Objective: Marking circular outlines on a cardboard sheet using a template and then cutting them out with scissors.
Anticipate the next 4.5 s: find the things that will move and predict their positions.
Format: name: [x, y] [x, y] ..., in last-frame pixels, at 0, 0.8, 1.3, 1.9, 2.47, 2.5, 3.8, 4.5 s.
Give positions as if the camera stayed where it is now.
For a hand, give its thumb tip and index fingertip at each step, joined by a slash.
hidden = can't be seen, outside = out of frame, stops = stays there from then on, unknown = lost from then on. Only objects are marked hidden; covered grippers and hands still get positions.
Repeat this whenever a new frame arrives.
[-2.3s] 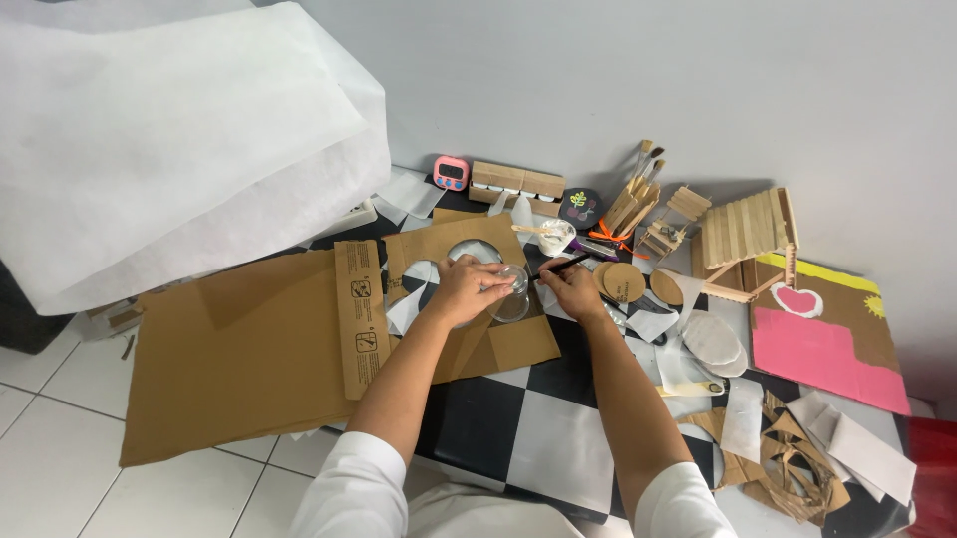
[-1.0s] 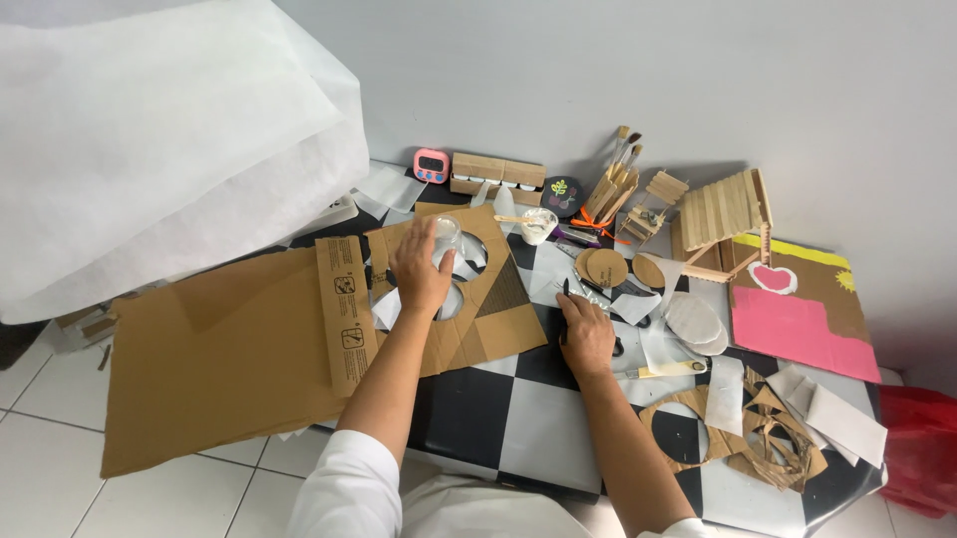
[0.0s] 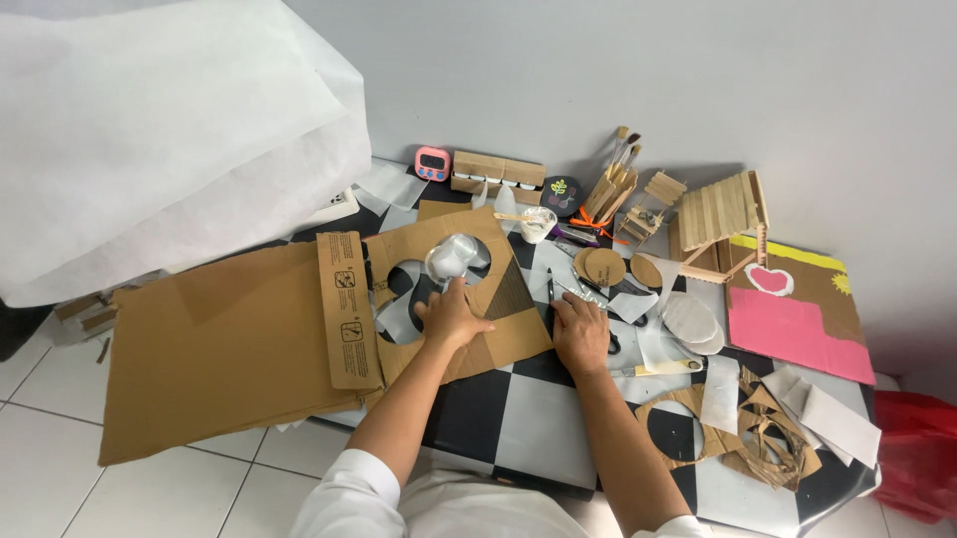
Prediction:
cardboard sheet with circular cutouts: [461, 296] [466, 290] [489, 382] [484, 336] [484, 338] [488, 335] [529, 302] [511, 317]
left hand: [495, 327]/[462, 283] [455, 260]/[456, 245] [491, 315]/[484, 308] [432, 283]/[426, 287] [430, 284]/[427, 290] [430, 283]/[428, 290] [448, 282]/[457, 282] [436, 298]/[442, 297]
right hand: [558, 310]/[554, 304] [559, 293]/[551, 291] [551, 279]/[547, 276] [591, 307]/[596, 300] [610, 325]/[602, 311] [609, 325]/[601, 311] [610, 332]/[614, 321] [593, 329]/[601, 314]

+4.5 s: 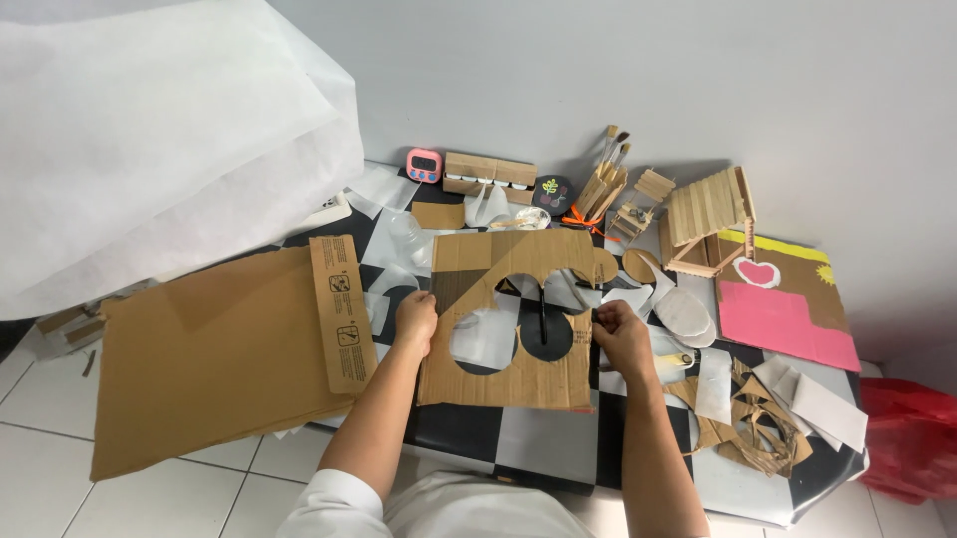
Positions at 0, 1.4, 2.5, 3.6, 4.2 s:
cardboard sheet with circular cutouts: [508, 317] [531, 325] [513, 271] [505, 244] [508, 235]
black-handled scissors: [592, 311] [587, 331] [521, 326] [528, 299] [541, 294]
left hand: [433, 300]/[438, 298] [480, 317]/[478, 302] [486, 296]/[472, 280] [482, 270]/[484, 272] [492, 266]/[496, 268]
right hand: [589, 327]/[597, 312] [569, 350]/[575, 329] [507, 342]/[521, 332] [509, 323]/[524, 304] [526, 315]/[526, 301]

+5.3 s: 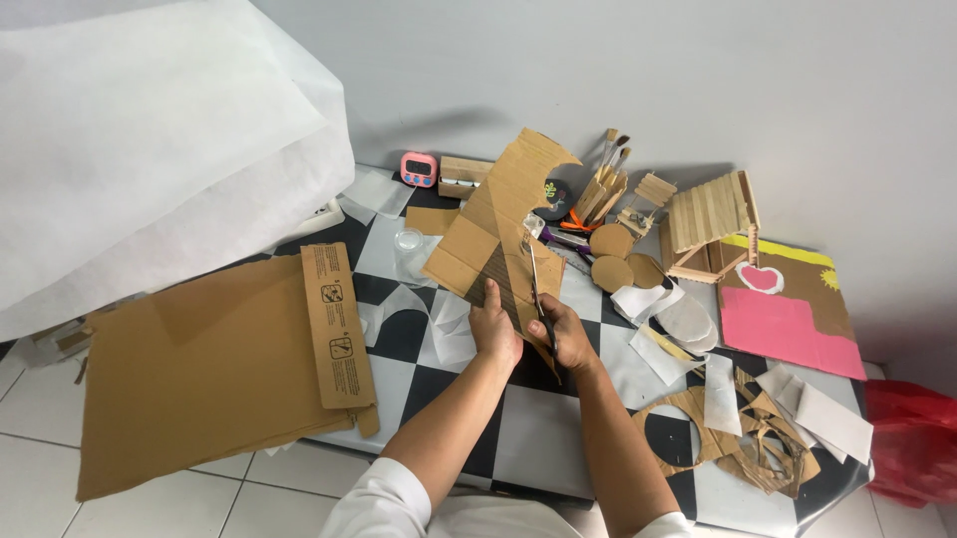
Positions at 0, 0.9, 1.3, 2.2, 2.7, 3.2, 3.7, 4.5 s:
cardboard sheet with circular cutouts: [502, 242] [493, 245] [495, 244] [509, 237] [523, 239] [523, 241] [531, 243] [540, 246]
black-handled scissors: [540, 303] [534, 300] [536, 297] [553, 298] [562, 300] stops
left hand: [489, 276]/[494, 278] [502, 281]/[492, 285] [503, 282]/[498, 288] [516, 282]/[511, 280] [524, 292]/[518, 288] [525, 284]/[522, 284] [527, 287]/[524, 282] [531, 290]/[526, 288]
right hand: [518, 321]/[520, 309] [518, 322]/[517, 302] [521, 320]/[518, 303] [536, 325]/[536, 305] [548, 327]/[547, 306] [548, 328]/[550, 311] [555, 329]/[554, 312] [559, 326]/[556, 311]

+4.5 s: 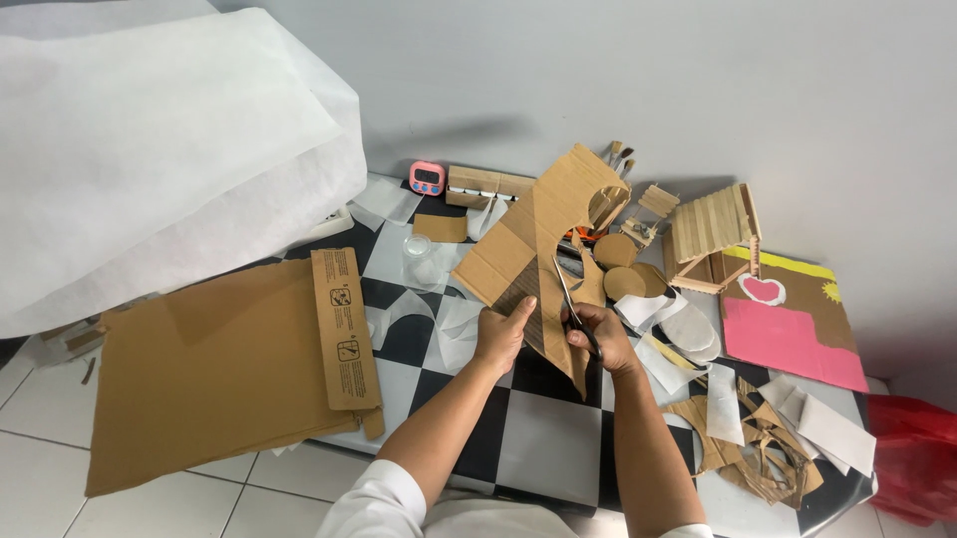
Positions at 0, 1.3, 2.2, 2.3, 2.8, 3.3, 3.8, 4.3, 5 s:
cardboard sheet with circular cutouts: [544, 254] [550, 259] [553, 265] [553, 266] [554, 267] stops

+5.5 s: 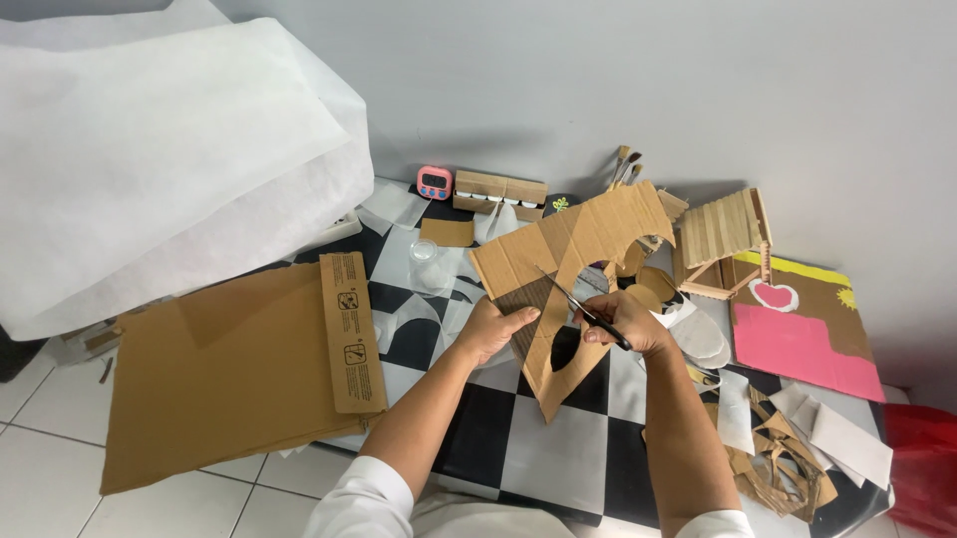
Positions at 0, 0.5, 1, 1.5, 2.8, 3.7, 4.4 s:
cardboard sheet with circular cutouts: [567, 276] [568, 278] [568, 280] [571, 274] [577, 296] [581, 304] [579, 304]
black-handled scissors: [579, 305] [579, 308] [578, 307] [571, 296] [562, 317] stops
left hand: [545, 311]/[540, 303] [543, 314]/[539, 301] [539, 317]/[537, 300] [521, 297]/[517, 298] stops
right hand: [578, 340]/[576, 322] [578, 341]/[575, 322] [579, 341]/[574, 320] [566, 329]/[570, 309] [565, 347]/[557, 338] [566, 343]/[547, 332] [565, 342]/[544, 330]

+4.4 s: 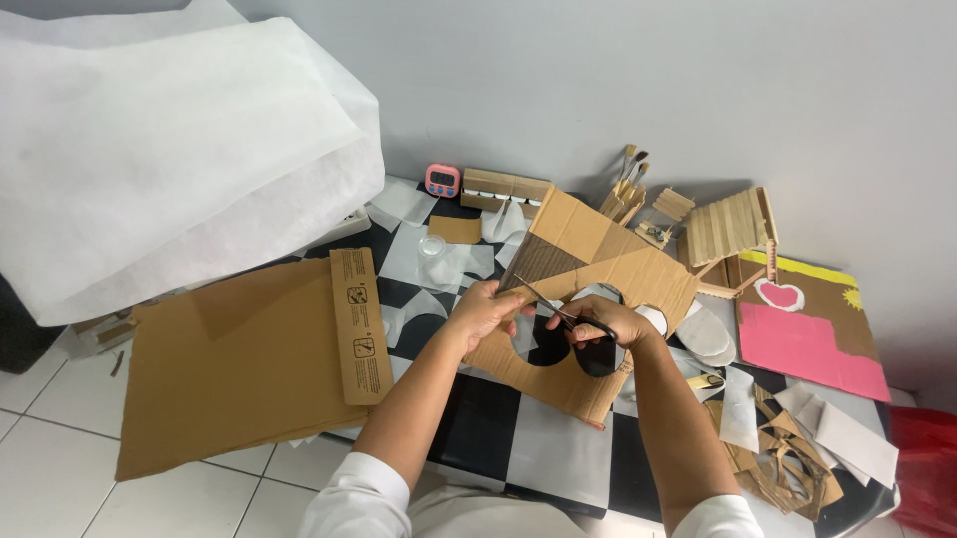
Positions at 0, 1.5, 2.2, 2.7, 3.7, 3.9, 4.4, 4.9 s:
cardboard sheet with circular cutouts: [586, 300] [585, 304] [594, 294] [590, 294] [592, 299] [598, 302] [602, 300] [606, 297]
right hand: [571, 337]/[550, 326] [564, 338]/[550, 326] [565, 341]/[550, 325] [557, 341]/[543, 327] stops

